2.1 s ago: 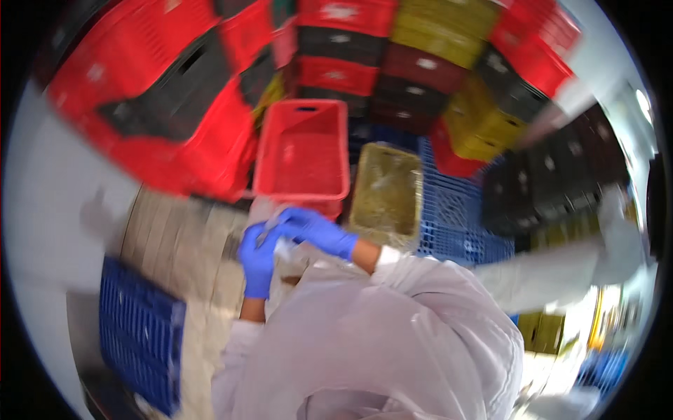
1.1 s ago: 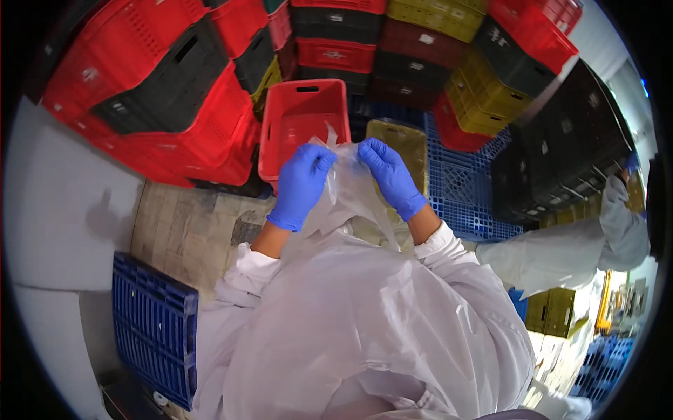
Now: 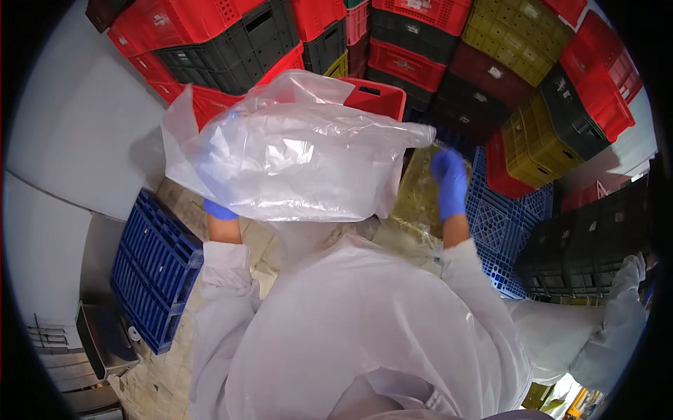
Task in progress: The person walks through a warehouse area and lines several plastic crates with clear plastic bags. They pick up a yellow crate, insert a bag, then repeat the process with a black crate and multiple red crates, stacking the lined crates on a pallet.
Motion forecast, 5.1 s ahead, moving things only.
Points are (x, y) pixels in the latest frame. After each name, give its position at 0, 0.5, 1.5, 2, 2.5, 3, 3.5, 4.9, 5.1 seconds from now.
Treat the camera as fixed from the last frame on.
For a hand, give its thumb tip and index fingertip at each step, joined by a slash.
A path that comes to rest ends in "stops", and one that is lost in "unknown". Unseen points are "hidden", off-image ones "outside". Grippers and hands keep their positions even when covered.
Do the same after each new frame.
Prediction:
clear plastic bag: (300, 155) (327, 143) (295, 205) (292, 217) (273, 227) (193, 140) (146, 127) hidden outside
left hand: (229, 156)/(239, 143) (223, 194)/(234, 183) (223, 253)/(227, 253) (283, 191)/(286, 177) (231, 171)/(238, 166) (119, 136)/(128, 124) (112, 123)/(109, 115) unknown
right hand: (448, 152)/(438, 152) (424, 125)/(409, 114) (407, 141)/(399, 137) (275, 167)/(269, 174) (296, 195)/(285, 182) unknown

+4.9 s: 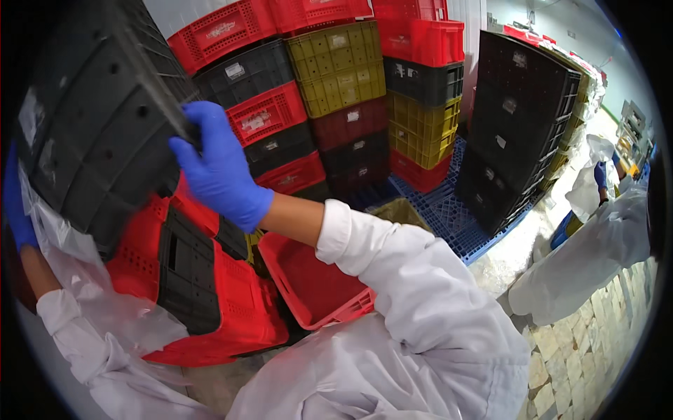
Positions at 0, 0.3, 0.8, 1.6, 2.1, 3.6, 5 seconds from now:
clear plastic bag: hidden (142, 226) (282, 285) (318, 306) (302, 300) (297, 280) (319, 252)
dark gray plastic crate: (100, 121) (208, 149) (306, 229) (323, 250) (303, 252) stops
right hand: (171, 143)/(183, 115) (308, 183)/(312, 177) (385, 273)/(383, 272) (376, 238)/(379, 221) (351, 233)/(353, 215) (330, 230)/(320, 234) (364, 193)/(359, 195)

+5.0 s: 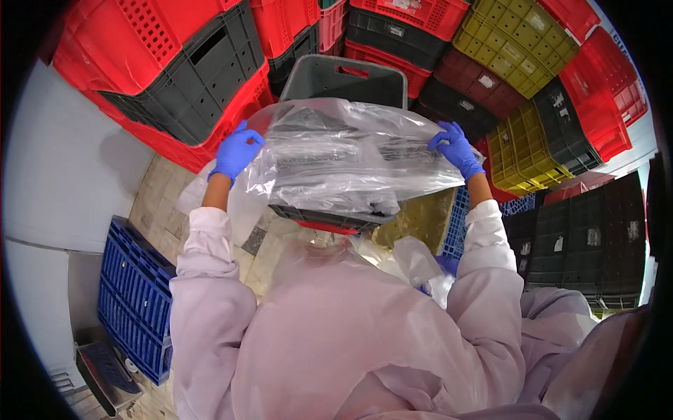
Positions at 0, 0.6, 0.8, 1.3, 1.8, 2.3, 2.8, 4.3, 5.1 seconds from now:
clear plastic bag: (352, 155) (352, 102) (352, 90) (352, 98) (351, 104) (359, 114) (352, 104) (345, 153) (343, 148)
clear plastic bag: (216, 199) (277, 118) (289, 101) (281, 107) hidden hidden hidden (246, 161) (247, 189)
left hand: (259, 144)/(260, 139) (273, 66)/(273, 65) (291, 56)/(287, 59) (284, 91)/(288, 105) (284, 105)/(290, 116) (268, 142)/(269, 148) (291, 144)/(290, 133) (307, 166)/(308, 155) (274, 151)/(276, 141)
right hand: (439, 149)/(433, 146) (438, 100)/(435, 96) (430, 89)/(429, 80) (420, 89)/(418, 80) (413, 105)/(409, 102) (429, 145)/(428, 141) (409, 152)/(413, 144) (441, 277)/(440, 269) (390, 166)/(402, 164)

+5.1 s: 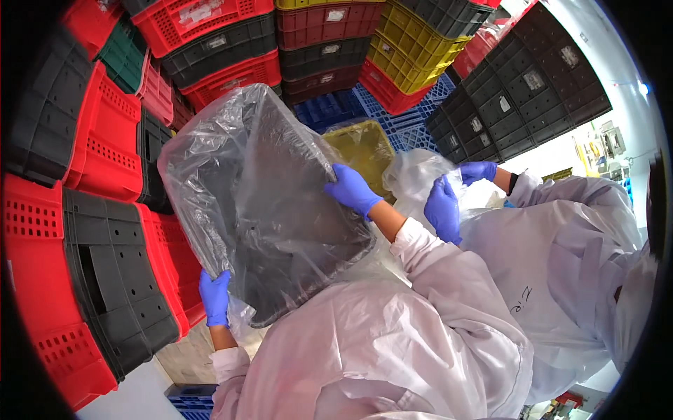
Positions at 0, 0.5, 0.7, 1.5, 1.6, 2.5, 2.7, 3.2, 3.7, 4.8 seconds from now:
clear plastic bag: (268, 205) (345, 174) (378, 163) (388, 185) (384, 189) (367, 157) (370, 157) (414, 231) stops
dark gray plastic crate: (271, 208) (346, 177) (382, 164) (392, 184) (386, 189) (368, 159) (371, 159) (414, 231) stops
clear plastic bag: (242, 320) (269, 277) (296, 264) (299, 264) (297, 270) (317, 259) (319, 249) outside (141, 419) outside
left hand: (225, 271)/(216, 259) (305, 232)/(290, 226) (354, 207)/(337, 201) (369, 223)/(360, 219) (364, 228)/(356, 225) (345, 203)/(336, 197) (292, 209)/(280, 195) unknown
right hand: (325, 189)/(331, 174) (409, 170)/(408, 162) (438, 174)/(436, 170) (438, 187)/(440, 185) (431, 188)/(436, 187) (407, 154)/(417, 144) (380, 124)/(386, 109) unknown

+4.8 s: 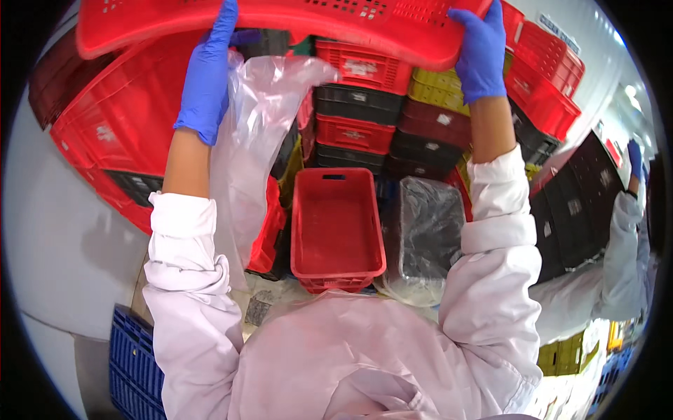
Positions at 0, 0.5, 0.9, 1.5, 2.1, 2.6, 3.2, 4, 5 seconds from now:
red perforated basket: (294, 19) (409, 128) (375, 220) (363, 215) (341, 204) (348, 201) stops
clear plastic bag: (254, 142) (340, 210) (286, 263) (282, 286) (278, 274) (286, 269) (354, 227) (372, 232) (367, 240)
left hand: (230, 14)/(247, 30) (375, 143)/(370, 150) (336, 223)/(336, 226) (308, 246)/(289, 242) (282, 235)/(278, 230) (278, 219)/(264, 205) (346, 183)/(342, 171) (378, 162)/(378, 148) (386, 215)/(385, 217)
right hand: (458, 12)/outside (476, 206)/(492, 182) (446, 259)/(462, 251) (435, 234)/(433, 227) (392, 254)/(397, 241) (405, 236)/(422, 217) (417, 180)/(414, 182) (408, 191)/(404, 183) (418, 207)/(413, 198)

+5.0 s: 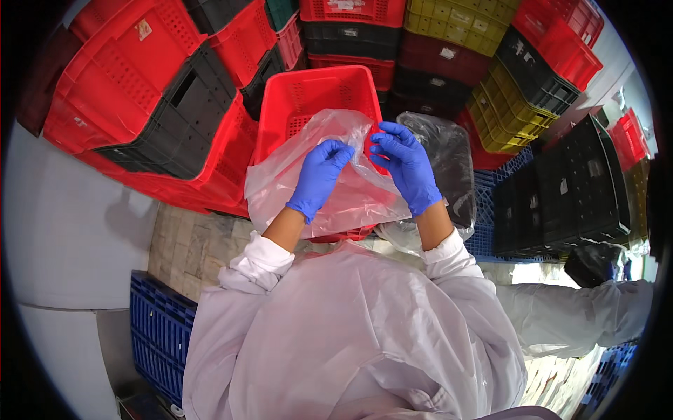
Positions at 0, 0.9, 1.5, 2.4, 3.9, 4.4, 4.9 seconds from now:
clear plastic bag: (326, 181) (331, 186) (360, 140) (358, 179) (329, 120) (335, 146) (337, 161)
left hand: (348, 151)/(349, 153) (363, 159)/(359, 162) (241, 104)/(249, 108) (270, 166)/(275, 163) (262, 84)/(260, 67) (275, 144)/(281, 148) (266, 190)/(268, 189)
right hand: (385, 140)/(380, 129) (391, 154)/(385, 153) (508, 146)/(502, 142) (427, 185)/(424, 179) (373, 62)/(381, 51) (384, 87)/(377, 92) (398, 118)/(400, 111)

